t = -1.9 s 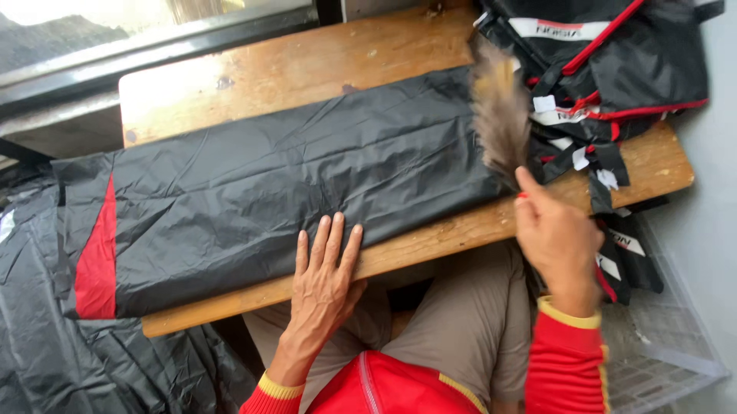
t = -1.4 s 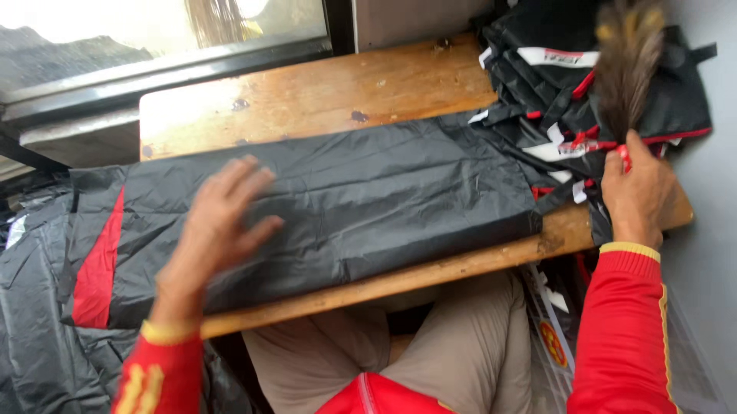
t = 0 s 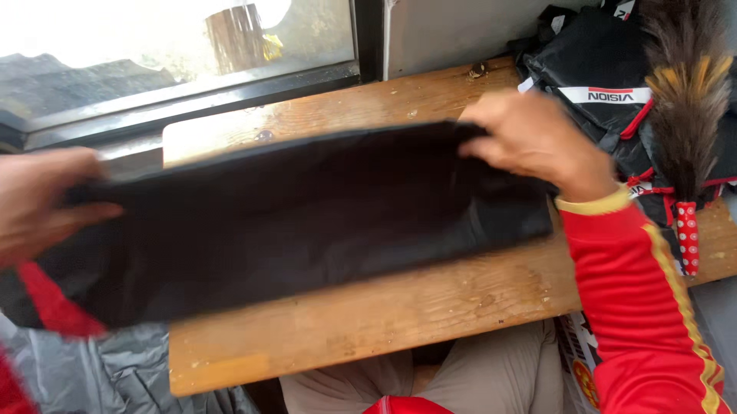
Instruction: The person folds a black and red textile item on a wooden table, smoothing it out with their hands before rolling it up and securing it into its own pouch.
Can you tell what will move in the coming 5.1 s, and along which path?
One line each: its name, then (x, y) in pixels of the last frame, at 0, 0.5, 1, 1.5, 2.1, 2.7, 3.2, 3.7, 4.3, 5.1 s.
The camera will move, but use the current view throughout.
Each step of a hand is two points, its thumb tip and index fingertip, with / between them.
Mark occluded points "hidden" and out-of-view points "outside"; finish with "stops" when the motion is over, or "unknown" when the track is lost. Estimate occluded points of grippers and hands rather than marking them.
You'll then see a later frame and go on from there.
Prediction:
black and red textile: (294, 219) (324, 277) (324, 286) (318, 306) (323, 322) (326, 318) (317, 317) (319, 309) (325, 310) (327, 311)
left hand: (122, 213)/(94, 195) (182, 375)/(199, 353) (151, 398)/(184, 347) (105, 398)/(110, 366) (48, 394)/(65, 345) (129, 333)/(110, 306) (319, 288)/(308, 282) (317, 271)/(301, 276) (313, 268)/(305, 270) (312, 265)/(297, 270)
right hand: (467, 152)/(469, 135) (505, 305)/(482, 295) (564, 331)/(523, 294) (565, 333)/(520, 310) (585, 310)/(585, 305) (534, 272)/(536, 265) (532, 273)/(537, 267) (515, 252)/(538, 243) (432, 248)/(446, 244) (397, 279)/(400, 258)

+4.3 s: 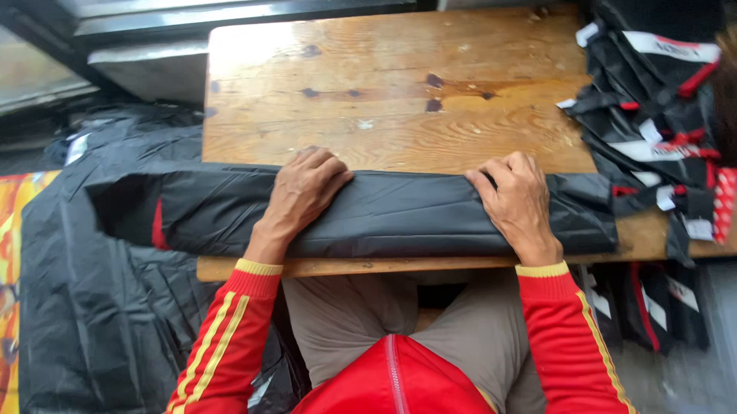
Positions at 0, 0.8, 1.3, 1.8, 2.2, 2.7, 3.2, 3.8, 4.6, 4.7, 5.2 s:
black and red textile: (357, 214) (359, 214) (362, 215) (354, 198) (356, 197) (365, 188) stops
left hand: (351, 173)/(342, 174) (350, 169)/(334, 173) (201, 167)/(185, 184) (201, 152)/(181, 177) (191, 141)/(198, 124) (332, 170)/(323, 140) (331, 172)/(328, 142) (338, 167)/(333, 139) (330, 170)/(330, 143) (304, 167)/(307, 146) (222, 154)/(207, 124)
right hand: (468, 173)/(482, 173) (431, 195)/(437, 176) (429, 191)/(435, 176) (433, 167)/(435, 156) (432, 166)/(436, 152) (436, 162)/(442, 150) (312, 216)/(335, 166) (543, 178)/(567, 146) (433, 184)/(459, 147) (443, 180)/(467, 145) (435, 180)/(459, 143)

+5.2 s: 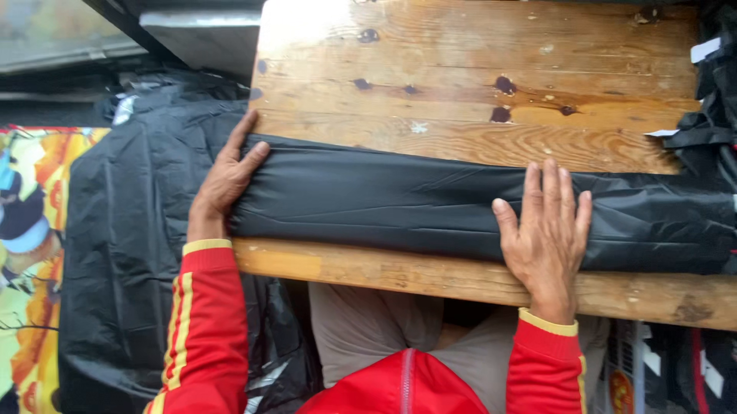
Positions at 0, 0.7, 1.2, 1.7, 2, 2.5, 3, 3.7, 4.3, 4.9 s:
left hand: (265, 144)/(252, 108) (382, 183)/(383, 152) (377, 181)/(379, 146) (382, 181)/(383, 147) (378, 183)/(380, 145) (384, 179)/(388, 147) (383, 184)/(386, 150) (281, 152)/(260, 117) (267, 134)/(261, 131) (373, 175)/(370, 140)
right hand: (496, 206)/(532, 167) (476, 206)/(516, 171) (362, 237)/(401, 181) (609, 223)/(657, 196) (417, 220)/(467, 169) (549, 214)/(599, 183) (533, 210)/(563, 176) (532, 209)/(559, 172) (533, 209)/(559, 177) (539, 210)/(567, 177)

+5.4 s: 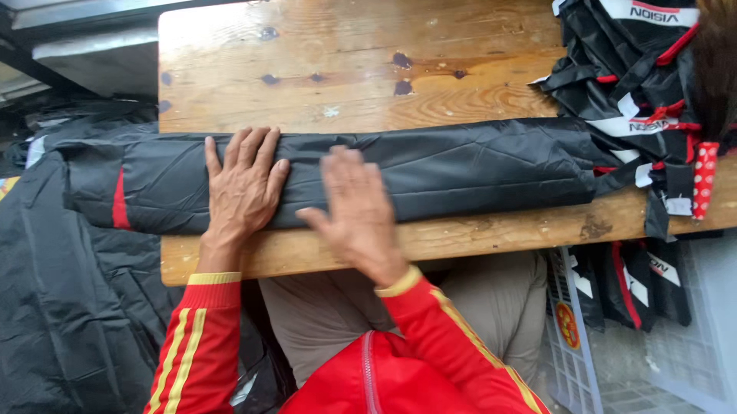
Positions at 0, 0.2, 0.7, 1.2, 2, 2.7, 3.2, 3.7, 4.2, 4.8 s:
left hand: (287, 163)/(276, 129) (286, 161)/(276, 129) (288, 164)/(276, 135) (211, 157)/(173, 127) (281, 183)/(247, 141) (125, 179)/(109, 159) (312, 200)/(298, 158) (159, 148)/(138, 128) (315, 151)/(312, 133) (310, 136)/(311, 128)
right hand: (298, 214)/(325, 160) (409, 185)/(440, 141) (406, 157)/(431, 118) (403, 157)/(421, 122) (402, 163)/(421, 125) (401, 164)/(420, 126) (401, 165)/(423, 129) (404, 160)/(424, 125) (418, 159)/(440, 131) (421, 174)/(448, 132)

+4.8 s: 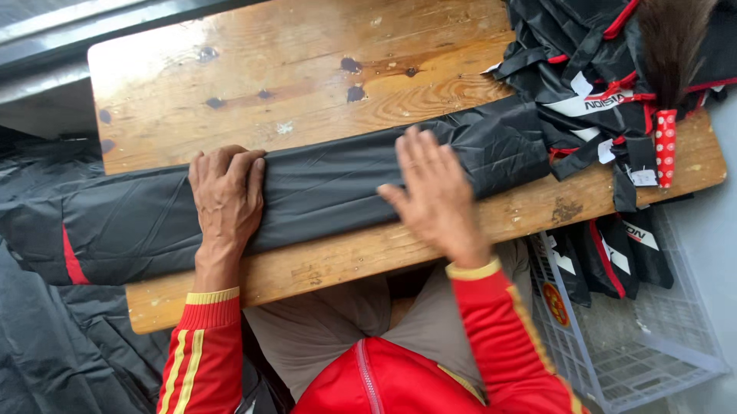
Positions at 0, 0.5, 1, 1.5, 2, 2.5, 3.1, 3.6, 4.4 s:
feather duster with red dotted handle: (668, 63) (680, 35) (473, 124) (288, 204) (424, 170) (442, 179) (504, 174) (418, 194) (255, 234)
left hand: (259, 160)/(259, 152) (257, 162)/(257, 156) (247, 164)/(246, 162) (249, 171)/(247, 162) (236, 169)/(233, 174) (242, 167)/(240, 168) (255, 163)/(252, 161) (248, 167)/(247, 166) (251, 170)/(202, 126)
right hand: (379, 185)/(400, 137) (663, 114)/(666, 87) unknown

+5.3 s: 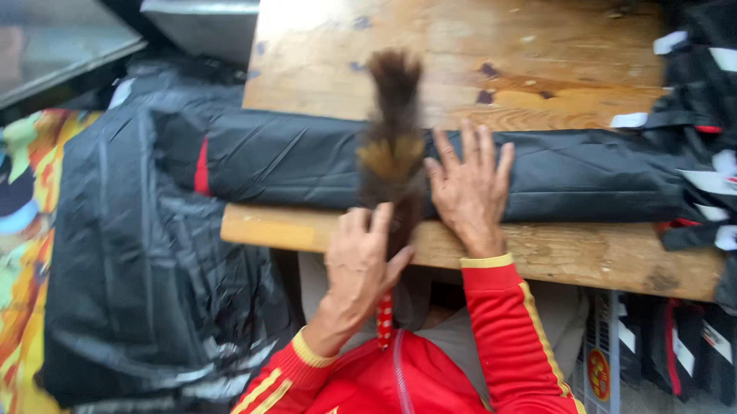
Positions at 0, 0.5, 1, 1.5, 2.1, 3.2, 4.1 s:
feather duster with red dotted handle: (390, 186) (290, 188) (139, 190) (282, 197) (377, 127) (427, 181) (641, 172)
left hand: (409, 249)/(388, 208) (270, 246)/(281, 206) (175, 235)/(167, 218) (283, 247)/(288, 220) (367, 165)/(365, 146) (363, 128)/(352, 128) (353, 129)/(343, 132)
right hand: (431, 164)/(437, 134) (425, 164)/(434, 134) (427, 164)/(438, 133) (426, 163)/(437, 133) (429, 161)/(442, 129) (463, 280)/(463, 236) (608, 274)/(619, 239)

